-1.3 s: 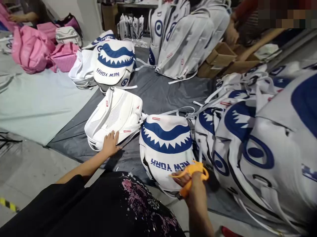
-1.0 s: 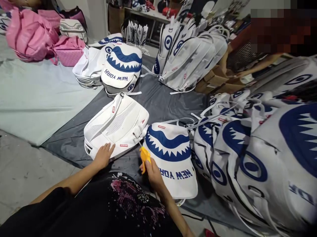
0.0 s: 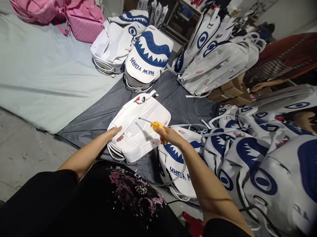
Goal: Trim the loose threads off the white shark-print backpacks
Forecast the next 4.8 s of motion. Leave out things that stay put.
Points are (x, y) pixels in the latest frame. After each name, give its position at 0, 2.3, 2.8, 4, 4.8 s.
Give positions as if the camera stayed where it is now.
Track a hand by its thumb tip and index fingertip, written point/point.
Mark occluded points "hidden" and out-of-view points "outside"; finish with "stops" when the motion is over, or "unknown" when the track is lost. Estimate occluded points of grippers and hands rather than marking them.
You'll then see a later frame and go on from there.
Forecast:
orange corded heat tool: (158, 128) (146, 170) (137, 157) (123, 170) (160, 162)
right hand: (160, 125)/(160, 130) (145, 173)/(147, 176) (135, 160)/(137, 162) (121, 174)/(120, 177) (152, 161)/(151, 160)

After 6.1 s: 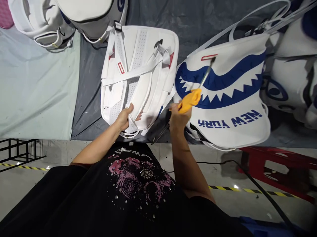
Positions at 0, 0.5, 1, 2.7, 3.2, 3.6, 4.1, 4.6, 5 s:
white backpack with padded straps: (139, 79) (136, 81) (136, 79) (136, 79) (136, 79) (135, 84) (134, 85) (131, 83) (131, 82)
orange corded heat tool: (190, 101) (170, 107) (169, 95) stops
black thread snips: hidden hidden hidden hidden hidden hidden (144, 145) (143, 131) (139, 122)
left hand: (132, 102)/(140, 109) (129, 102)/(137, 108) (105, 141)/(109, 140) unknown
right hand: (174, 103)/(177, 101) (167, 108)/(168, 107) (172, 105)/(179, 96) (140, 148)/(144, 148) unknown

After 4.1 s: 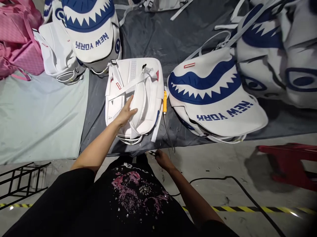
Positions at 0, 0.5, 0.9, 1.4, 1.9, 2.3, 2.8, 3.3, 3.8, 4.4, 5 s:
white backpack with padded straps: (135, 97) (132, 96) (132, 95) (133, 93) (133, 92) (132, 91) stops
black thread snips: (153, 153) (148, 130) (144, 124) (145, 124) (145, 123) (145, 123) (148, 123) (151, 120) (148, 120) stops
left hand: (141, 110)/(137, 96) (133, 108)/(134, 102) (139, 110)/(137, 102) (142, 112)/(139, 103) (141, 112)/(139, 104) (141, 112)/(139, 104) (142, 113)/(139, 105) (142, 116)/(140, 107) stops
right hand: (158, 157)/(155, 156) (141, 125)/(143, 127) (141, 125)/(144, 126) (142, 125)/(145, 126) (142, 124)/(145, 123) (142, 123)/(143, 124) (146, 125)/(147, 124) (149, 122)/(152, 119) (147, 122)/(150, 120) stops

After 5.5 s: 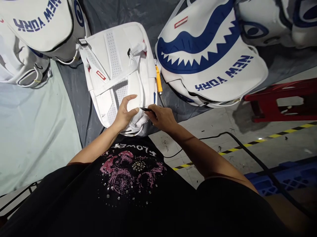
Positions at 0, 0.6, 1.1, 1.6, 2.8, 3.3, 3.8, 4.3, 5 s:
left hand: (140, 108)/(136, 97) (139, 107)/(136, 96) (141, 107)/(140, 100) (138, 103)/(135, 104) (141, 109)/(135, 88) (141, 111)/(138, 91) (141, 110)/(138, 90) (141, 111)/(139, 91) (135, 107)/(129, 87)

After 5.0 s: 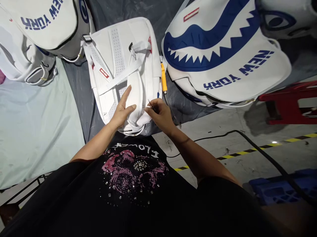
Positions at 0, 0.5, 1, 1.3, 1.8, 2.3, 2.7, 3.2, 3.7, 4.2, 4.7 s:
white backpack with padded straps: (124, 72) (123, 72) (123, 73) (122, 74) (121, 72) (122, 71) (122, 72) (122, 75) (121, 75) (121, 76) (127, 84)
black thread snips: (153, 107) (145, 110) (146, 113) (144, 111) (144, 111) (148, 110) (147, 109) (145, 104) (155, 108) (177, 122) (171, 133)
left hand: (137, 107)/(132, 86) (139, 109)/(134, 105) (140, 108)/(136, 105) (140, 108)/(136, 105) (139, 107)/(136, 104) (137, 104)/(135, 102) (136, 103)/(134, 101) (137, 105)/(135, 101) (136, 104)/(135, 101) (134, 102)/(132, 100) (146, 115)/(142, 105)
right hand: (144, 109)/(148, 110) (138, 111)/(141, 114) (143, 115)/(143, 111) (143, 113)/(144, 109) (142, 112)/(140, 112) (144, 108)/(143, 112) (138, 108)/(140, 110) (140, 103)/(141, 102) (145, 112)/(146, 109) (169, 122)/(171, 127) (167, 130)/(166, 129)

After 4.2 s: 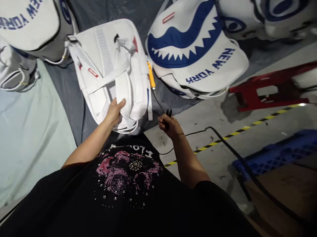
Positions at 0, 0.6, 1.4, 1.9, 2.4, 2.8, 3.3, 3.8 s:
white backpack with padded straps: (111, 74) (119, 80) (118, 78) (121, 77) stops
black thread snips: (168, 115) (165, 125) (154, 121) (148, 117) (148, 116) (149, 117) (148, 115) (147, 115)
left hand: (127, 99)/(125, 98) (140, 109)/(135, 101) (138, 105)/(136, 100) (139, 102)/(138, 99) stops
right hand: (161, 115)/(164, 120) (161, 123)/(160, 123) (146, 116)/(147, 116) (147, 119)/(146, 115) (146, 117)/(145, 115) (147, 117)/(148, 116) (145, 116)/(145, 114) (145, 115)/(144, 114)

